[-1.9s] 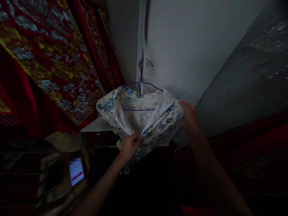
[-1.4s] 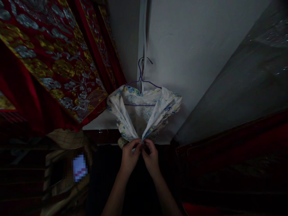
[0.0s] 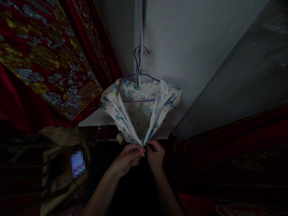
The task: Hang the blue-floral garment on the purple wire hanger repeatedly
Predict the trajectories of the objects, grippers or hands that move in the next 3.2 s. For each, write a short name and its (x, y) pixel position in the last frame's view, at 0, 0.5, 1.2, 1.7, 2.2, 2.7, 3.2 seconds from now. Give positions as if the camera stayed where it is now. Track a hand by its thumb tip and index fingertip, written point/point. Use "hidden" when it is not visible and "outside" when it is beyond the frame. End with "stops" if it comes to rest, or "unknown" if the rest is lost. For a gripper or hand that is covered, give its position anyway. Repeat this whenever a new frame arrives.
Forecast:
white garment with blue floral print: (141, 112) (143, 115) (140, 117) (145, 114) (133, 126) (136, 138) (144, 141)
left hand: (144, 149)/(143, 153) (140, 88)/(140, 91) (144, 97)/(142, 101) (133, 93)/(126, 92) (102, 103)/(106, 101) (147, 155)/(151, 154) unknown
right hand: (145, 142)/(145, 146) (148, 138)/(148, 141) (147, 83)/(149, 89) unknown

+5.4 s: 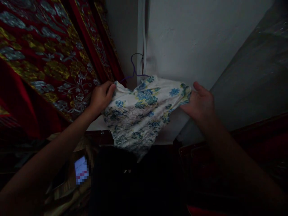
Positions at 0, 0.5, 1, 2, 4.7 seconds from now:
white garment with blue floral print: (142, 113) (117, 151) (136, 126) (131, 122) (147, 159)
purple wire hanger: (135, 75) (99, 103) (155, 94) (148, 86) (148, 86)
left hand: (114, 86)/(115, 88) (102, 79)/(119, 92) (119, 109)/(128, 112) (113, 137)/(119, 137) (142, 141)/(145, 131)
right hand: (190, 81)/(171, 87) (146, 127)/(144, 103) (169, 113)/(176, 93) (136, 136)/(138, 145) (146, 137)/(142, 141)

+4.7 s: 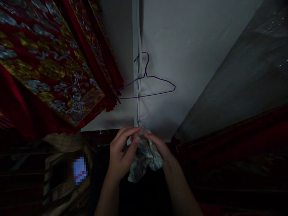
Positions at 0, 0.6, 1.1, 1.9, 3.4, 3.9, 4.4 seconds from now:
white garment with blue floral print: (144, 155) (131, 133) (139, 129) (151, 115) (110, 144) (135, 115) (142, 116)
purple wire hanger: (145, 83) (145, 83) (145, 83) (145, 83) (109, 118) (127, 76) (137, 82)
left hand: (139, 138)/(141, 128) (119, 138)/(119, 139) (114, 112)/(120, 113) (117, 91)/(123, 90) (109, 118)/(109, 122) (125, 113)/(128, 104) (141, 141)/(143, 140)
right hand: (143, 134)/(139, 138) (143, 102)/(139, 100) (159, 105)/(160, 109) unknown

